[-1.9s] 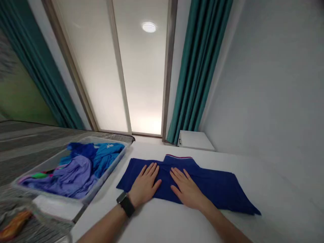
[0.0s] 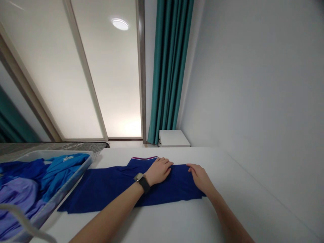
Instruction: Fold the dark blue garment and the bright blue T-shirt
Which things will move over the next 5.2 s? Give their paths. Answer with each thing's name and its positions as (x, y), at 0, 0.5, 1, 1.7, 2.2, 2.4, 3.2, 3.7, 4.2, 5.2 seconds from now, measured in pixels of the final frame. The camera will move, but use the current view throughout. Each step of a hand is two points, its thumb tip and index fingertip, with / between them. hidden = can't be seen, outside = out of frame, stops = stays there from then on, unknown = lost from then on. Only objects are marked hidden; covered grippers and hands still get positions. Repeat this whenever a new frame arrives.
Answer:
left hand: (171, 169)/(175, 166) (185, 172)/(183, 170) (184, 168)/(183, 168) (178, 166)/(180, 166) (176, 166)/(177, 166) (176, 166)/(177, 166) (127, 169)/(130, 164) (123, 172)/(127, 167) (130, 168)/(132, 165) (126, 172)/(134, 164)
right hand: (192, 168)/(185, 165) (198, 175)/(190, 170) (191, 182)/(190, 167) (193, 180)/(191, 173) (197, 176)/(196, 172) (188, 176)/(186, 168) (179, 184)/(180, 172) (183, 181)/(183, 171) (163, 167)/(161, 161) (167, 173)/(158, 162)

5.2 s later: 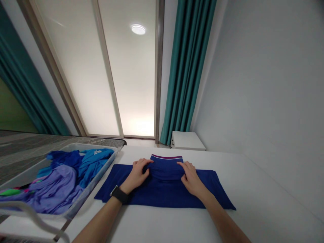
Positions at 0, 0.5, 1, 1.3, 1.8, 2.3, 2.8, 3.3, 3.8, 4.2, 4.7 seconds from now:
left hand: (147, 169)/(153, 162) (148, 167)/(151, 165) (146, 168)/(151, 162) (153, 168)/(153, 165) (152, 169)/(154, 165) (150, 169)/(153, 165) (149, 189)/(152, 184) (150, 191)/(153, 190) (147, 197)/(158, 195) (150, 189)/(157, 193) (154, 170)/(156, 164)
right hand: (186, 176)/(177, 163) (184, 171)/(179, 168) (187, 167)/(182, 164) (179, 175)/(178, 167) (178, 175)/(177, 165) (183, 171)/(180, 167) (188, 186)/(184, 184) (187, 199)/(181, 195) (183, 188)/(186, 192) (189, 193)/(180, 191) (176, 176)/(171, 181)

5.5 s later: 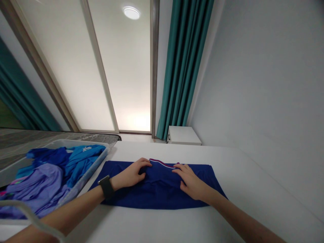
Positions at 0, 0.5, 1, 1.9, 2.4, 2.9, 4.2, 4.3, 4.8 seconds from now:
left hand: (144, 174)/(153, 166) (141, 172)/(153, 164) (145, 162)/(150, 163) (148, 177)/(159, 175) (150, 162)/(150, 164) (141, 159)/(138, 164) (158, 166)/(155, 166) (159, 165)/(156, 165) (180, 165)/(177, 165)
right hand: (184, 183)/(171, 173) (189, 182)/(173, 167) (185, 171)/(177, 166) (181, 180)/(174, 175) (180, 168)/(173, 162) (183, 165)/(184, 167) (200, 163)/(200, 169) (202, 164)/(203, 170) (201, 164)/(200, 165)

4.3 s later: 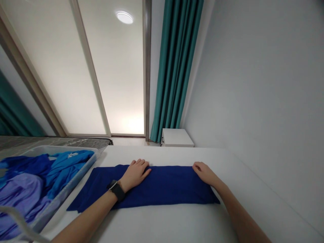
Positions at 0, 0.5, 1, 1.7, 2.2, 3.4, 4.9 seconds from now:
left hand: (151, 168)/(148, 169) (172, 168)/(169, 168) (171, 166)/(169, 168) (171, 166)/(168, 168) (171, 166)/(168, 168) (167, 162)/(160, 168) (134, 166)/(133, 169)
right hand: (193, 166)/(194, 172) (192, 166)/(191, 167) (205, 166)/(199, 164) (205, 182)/(199, 173) (185, 172)/(183, 162) (180, 173)/(179, 164) (180, 174)/(179, 165)

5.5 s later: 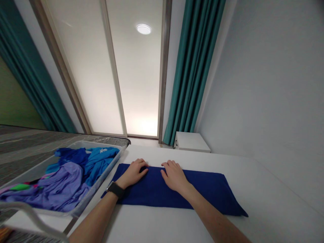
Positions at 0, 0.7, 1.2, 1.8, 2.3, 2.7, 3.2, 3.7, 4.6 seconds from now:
left hand: (147, 169)/(148, 168) (145, 164)/(141, 170) (140, 163)/(136, 170) (136, 160)/(130, 167) (133, 159)/(130, 163) (144, 164)/(144, 162) (159, 177)/(159, 167) (159, 177)/(159, 167) (174, 193)/(175, 174)
right hand: (163, 170)/(162, 167) (160, 169)/(161, 173) (160, 169)/(161, 172) (164, 168)/(166, 171) (163, 169)/(166, 172) (164, 169)/(166, 171) (166, 167)/(166, 168) (177, 184)/(179, 171) (179, 185)/(180, 172)

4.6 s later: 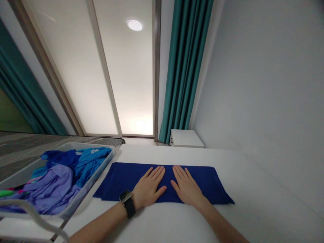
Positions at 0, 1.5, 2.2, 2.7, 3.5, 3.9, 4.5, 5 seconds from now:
dark blue polo shirt: (162, 183) (162, 183) (162, 183) (164, 182) (165, 183) (165, 186) (165, 190) (168, 194)
left hand: (166, 188)/(168, 170) (172, 183)/(171, 169) (172, 184)/(172, 169) (162, 193)/(170, 177) (157, 197)/(165, 179) (161, 203)/(170, 183) (163, 205)/(172, 186) (169, 199)/(173, 181)
right hand: (172, 180)/(173, 168) (173, 179)/(174, 167) (195, 177)/(194, 166) (197, 173)/(195, 163) (182, 174)/(185, 164) (180, 168)/(182, 160) (172, 166)/(175, 156) (171, 162)/(173, 155)

